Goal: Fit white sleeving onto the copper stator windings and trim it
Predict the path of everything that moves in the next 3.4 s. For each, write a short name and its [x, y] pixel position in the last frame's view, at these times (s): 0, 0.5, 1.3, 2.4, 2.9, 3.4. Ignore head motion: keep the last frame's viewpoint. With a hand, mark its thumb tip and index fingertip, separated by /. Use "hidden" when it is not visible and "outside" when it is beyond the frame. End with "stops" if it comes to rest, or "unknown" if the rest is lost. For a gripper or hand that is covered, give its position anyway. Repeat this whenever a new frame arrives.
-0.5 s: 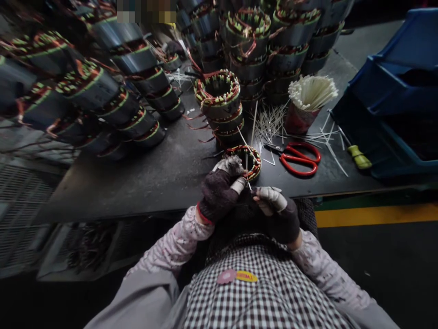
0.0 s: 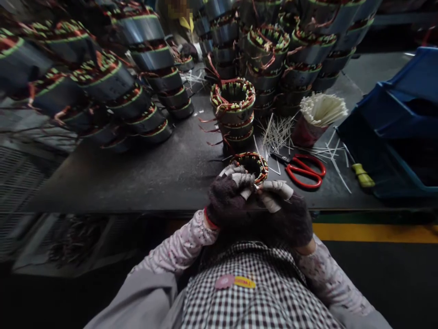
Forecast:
red-handled scissors: [300, 169] [300, 169] [300, 169] [284, 179] [289, 191] [284, 167]
left hand: [251, 183]/[253, 182] [249, 182]/[252, 177] [257, 185]/[254, 178] [249, 192]/[240, 167] [247, 199]/[237, 168] [251, 187]/[251, 174]
right hand: [260, 192]/[257, 189] [260, 190]/[254, 189] [286, 159]/[286, 151] [283, 179]/[287, 174] [292, 200]/[292, 193] [284, 165]/[284, 158]

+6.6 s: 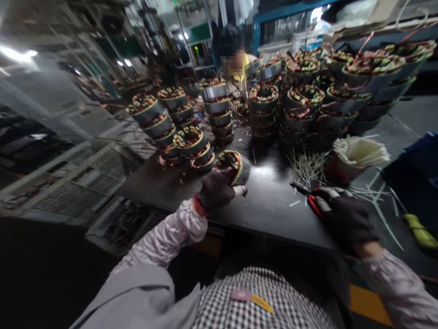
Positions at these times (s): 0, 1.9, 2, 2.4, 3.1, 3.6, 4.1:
copper-wound stator ring: [230, 167] [275, 199] [276, 198] [275, 199] [273, 199] [273, 198] [271, 196]
red-handled scissors: [311, 198] [323, 201] stops
thin white sleeving strip: hidden [288, 233] [286, 228] [278, 209] [279, 204] [281, 211] [281, 209]
left hand: [243, 188]/[235, 177] [277, 214]/[276, 211] [277, 212]/[277, 212] [273, 206]/[275, 198] [276, 207]/[274, 198] [276, 212]/[279, 213] [277, 212]/[280, 212]
right hand: [315, 198]/[313, 193] [302, 273]/[297, 260] unknown

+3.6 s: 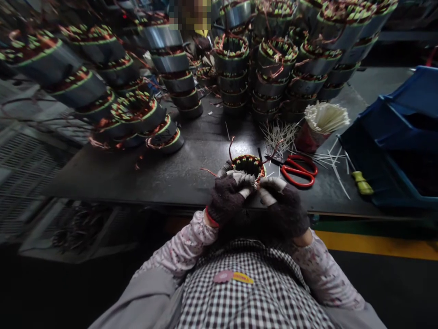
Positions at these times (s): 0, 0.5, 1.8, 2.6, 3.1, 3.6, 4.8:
thin white sleeving strip: hidden hidden hidden [270, 199] [261, 187] [262, 187] [260, 182]
left hand: [251, 185]/[254, 186] [252, 186]/[255, 185] [252, 192]/[255, 177] [255, 184]/[257, 177] [256, 178]/[256, 176] [256, 180]/[259, 180] [255, 180]/[260, 179]
right hand: [258, 188]/[256, 186] [260, 188]/[256, 186] [293, 144]/[290, 142] [286, 229]/[282, 224] [270, 188]/[270, 186] [272, 198]/[263, 191] [259, 184]/[260, 186]

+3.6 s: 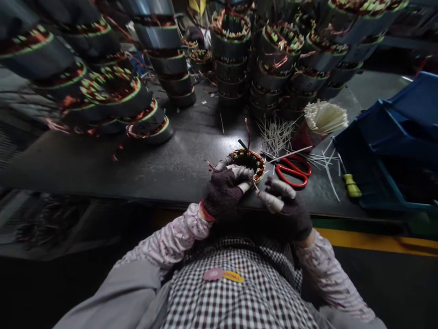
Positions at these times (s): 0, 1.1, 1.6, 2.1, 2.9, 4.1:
right hand: [265, 198]/[257, 191] [253, 183]/[254, 185] [261, 186]/[256, 184] [265, 145]/[261, 147] unknown

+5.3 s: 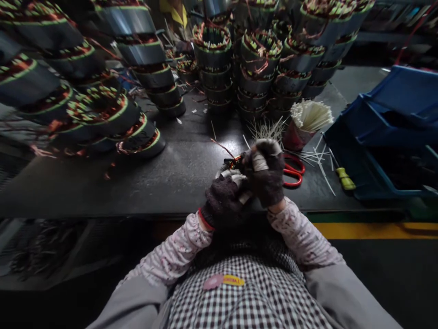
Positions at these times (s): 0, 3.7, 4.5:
copper-wound stator ring: [236, 172] [218, 131] [218, 131]
copper-wound stator ring: [101, 111] [237, 175] [234, 180]
left hand: [254, 190]/[252, 185] [213, 189]/[204, 169] [144, 197]/[186, 177]
right hand: [258, 155]/[257, 155] [239, 191]/[233, 177] [301, 129]/[300, 127]

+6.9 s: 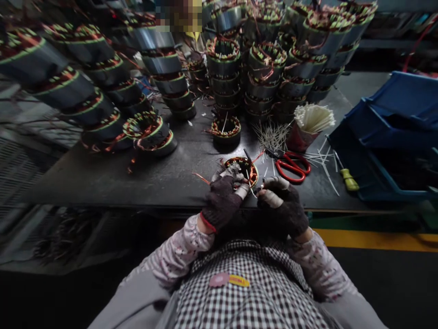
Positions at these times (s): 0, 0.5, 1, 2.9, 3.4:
left hand: [246, 184]/[245, 175] [246, 183]/[243, 176] [247, 183]/[248, 184] [244, 189]/[253, 187] [246, 181]/[248, 173]
right hand: [259, 192]/[259, 187] [254, 190]/[254, 187] [254, 189]/[253, 187] [318, 128]/[310, 126] [277, 226]/[275, 221]

